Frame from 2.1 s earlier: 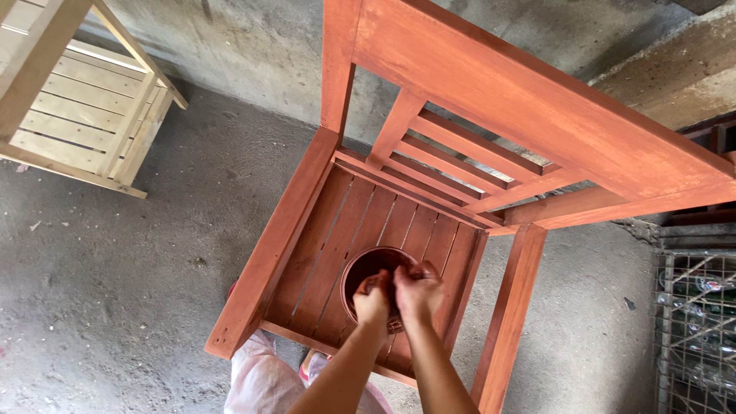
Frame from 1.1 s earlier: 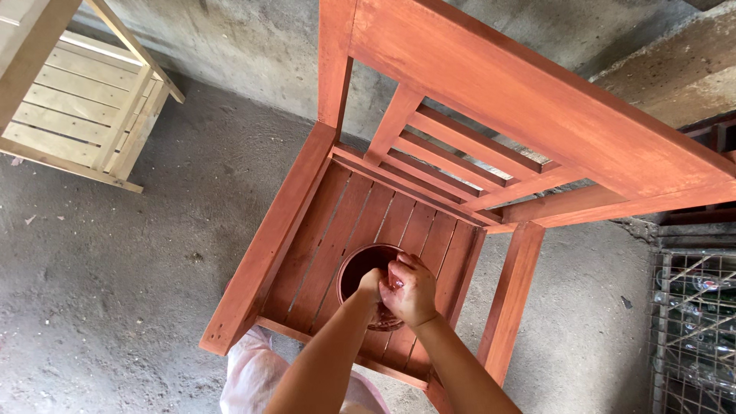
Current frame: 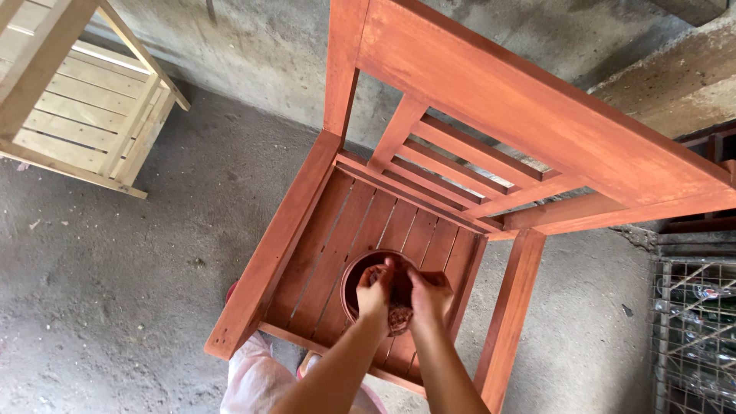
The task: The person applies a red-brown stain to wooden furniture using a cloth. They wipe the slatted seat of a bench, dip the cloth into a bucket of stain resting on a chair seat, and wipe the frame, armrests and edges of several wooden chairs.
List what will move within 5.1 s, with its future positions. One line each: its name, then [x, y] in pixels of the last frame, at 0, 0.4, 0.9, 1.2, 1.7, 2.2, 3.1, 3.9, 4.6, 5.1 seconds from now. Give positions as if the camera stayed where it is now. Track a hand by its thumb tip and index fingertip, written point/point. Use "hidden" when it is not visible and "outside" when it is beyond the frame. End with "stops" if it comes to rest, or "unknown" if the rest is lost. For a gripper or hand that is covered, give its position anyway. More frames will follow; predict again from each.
red-brown stained cloth: [396, 287] [398, 283] [390, 291] [401, 281] [411, 295] [318, 194] [336, 53] [436, 121] [432, 151] [367, 102]
left hand: [388, 262]/[389, 267] [383, 261]/[408, 272] [391, 266]/[402, 287] [392, 273]/[391, 294] [397, 274]/[389, 264] [296, 154]/[310, 183] outside/[337, 11] [461, 93]/[482, 89] [464, 140]/[443, 165] [403, 75]/[399, 87]
right hand: [410, 263]/[417, 268] [402, 267]/[409, 258] [386, 285]/[394, 283] [400, 279]/[409, 274] [412, 307]/[426, 290] [310, 212]/[343, 179] [354, 66]/[373, 68] [472, 124]/[487, 139] [450, 113]/[469, 160] [347, 72]/[391, 123]

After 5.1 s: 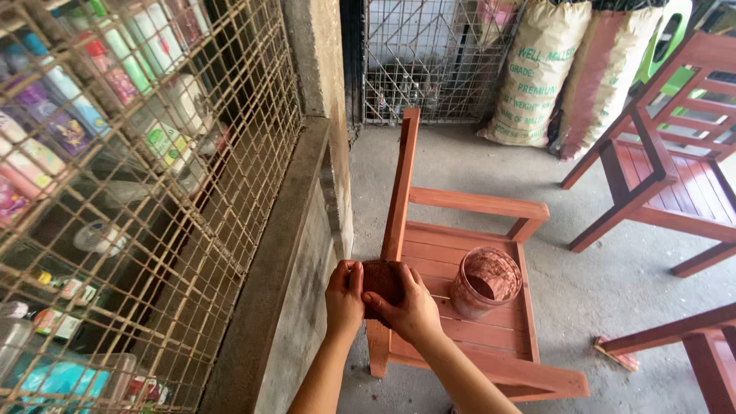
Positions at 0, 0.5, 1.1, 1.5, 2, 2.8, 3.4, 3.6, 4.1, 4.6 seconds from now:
red-brown stained cloth: [379, 283] [395, 263] [384, 263] [398, 243] [397, 254] [368, 304] [389, 219] [391, 182] [393, 122] [401, 104]
left hand: [359, 263]/[358, 268] [378, 231]/[372, 236] [364, 234]/[365, 239] [354, 214]/[375, 222] [360, 240]/[349, 231] [345, 235]/[344, 234] [355, 244]/[355, 245] [374, 228]/[369, 222] [397, 185]/[379, 180] [394, 179]/[388, 177]
right hand: [367, 297]/[393, 264] [385, 264]/[408, 244] [377, 279]/[391, 236] [432, 234]/[423, 229] [382, 273]/[399, 236] [370, 325]/[361, 293] [389, 234]/[388, 205] [389, 195]/[390, 170] [388, 131]/[391, 112] [396, 112]/[402, 93]

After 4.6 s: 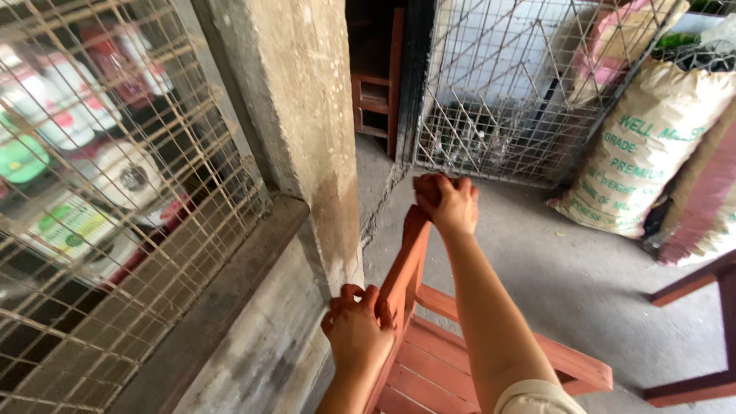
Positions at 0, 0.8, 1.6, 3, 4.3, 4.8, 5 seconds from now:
red-brown stained cloth: [430, 190] [451, 235] [398, 248] outside outside outside [377, 362]
left hand: [382, 307]/[377, 300] [384, 308]/[377, 300] [361, 304]/[354, 296] outside outside [284, 384]/[291, 382] [306, 348]/[312, 348]
right hand: [421, 199]/[435, 176] [442, 241]/[458, 219] [393, 269]/[401, 248] outside outside outside [369, 370]/[383, 340]

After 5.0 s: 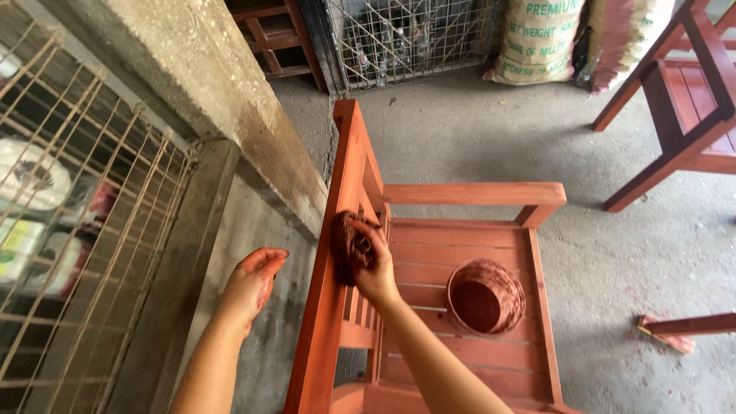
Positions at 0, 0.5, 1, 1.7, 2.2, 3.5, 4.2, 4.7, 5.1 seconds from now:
red-brown stained cloth: [351, 245] [366, 124] [373, 137] [358, 283] [344, 406] [348, 292] [367, 142] [389, 129] [424, 228]
left hand: [281, 258]/[288, 258] [298, 220]/[303, 226] [290, 228]/[296, 232] [288, 274]/[297, 272] [262, 350]/[270, 336] [268, 305]/[275, 297] [299, 234]/[300, 226] [287, 248]/[285, 245] [255, 292]/[261, 280]
right hand: [347, 255]/[349, 224] [363, 135]/[366, 101] [374, 156]/[375, 126] [358, 304]/[358, 260] outside/[340, 392] [343, 278]/[353, 269] [365, 128]/[369, 128] [411, 107]/[411, 110] [465, 230]/[434, 215]

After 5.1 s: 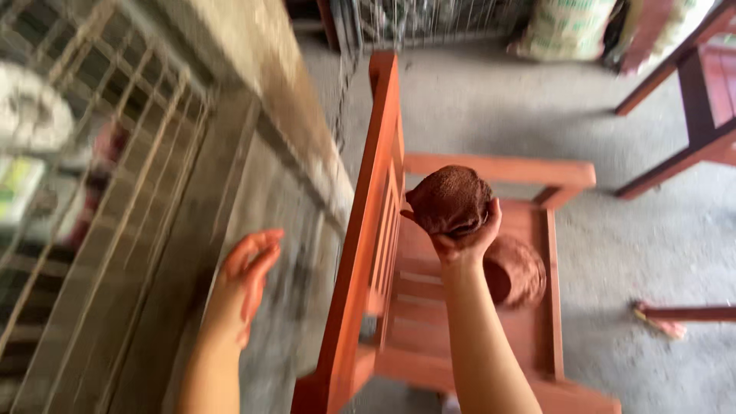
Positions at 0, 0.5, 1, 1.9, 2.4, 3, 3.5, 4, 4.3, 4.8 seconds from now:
red-brown stained cloth: [449, 201] [363, 392] [375, 373] [379, 369] [393, 353] [498, 367] [602, 379] [534, 369] [405, 336] [364, 341]
left hand: [272, 256]/[278, 243] [273, 373]/[283, 354] [286, 387]/[292, 367] [298, 390]/[302, 370] [332, 405]/[334, 402] [418, 390]/[418, 384] outside/[470, 405] outside/[447, 411] outside outside
right hand: [493, 207]/[460, 188] [365, 397]/[377, 377] [381, 357]/[394, 349] [378, 355]/[388, 343] [390, 362]/[391, 342] [495, 376]/[492, 354] [593, 378]/[590, 358] [540, 385]/[519, 366] [413, 353]/[390, 344] [372, 351]/[360, 350]

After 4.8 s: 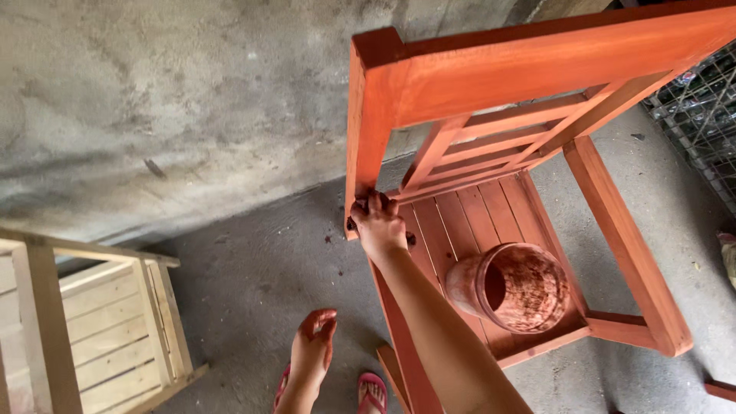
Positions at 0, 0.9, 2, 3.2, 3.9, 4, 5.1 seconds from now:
red-brown stained cloth: [368, 213] [359, 196] [401, 334] [674, 342] [543, 160] [541, 157] [627, 366]
left hand: [332, 323]/[335, 317] [349, 294]/[348, 287] [356, 350]/[358, 339] [519, 289]/[517, 281] [508, 272]/[501, 265] [506, 273]/[500, 267] [598, 303]/[591, 294]
right hand: [362, 225]/[358, 212] [363, 213]/[357, 201] [394, 358]/[389, 333] [642, 351]/[678, 333] [538, 181]/[542, 153] [538, 174]/[541, 146] [621, 390]/[622, 359]

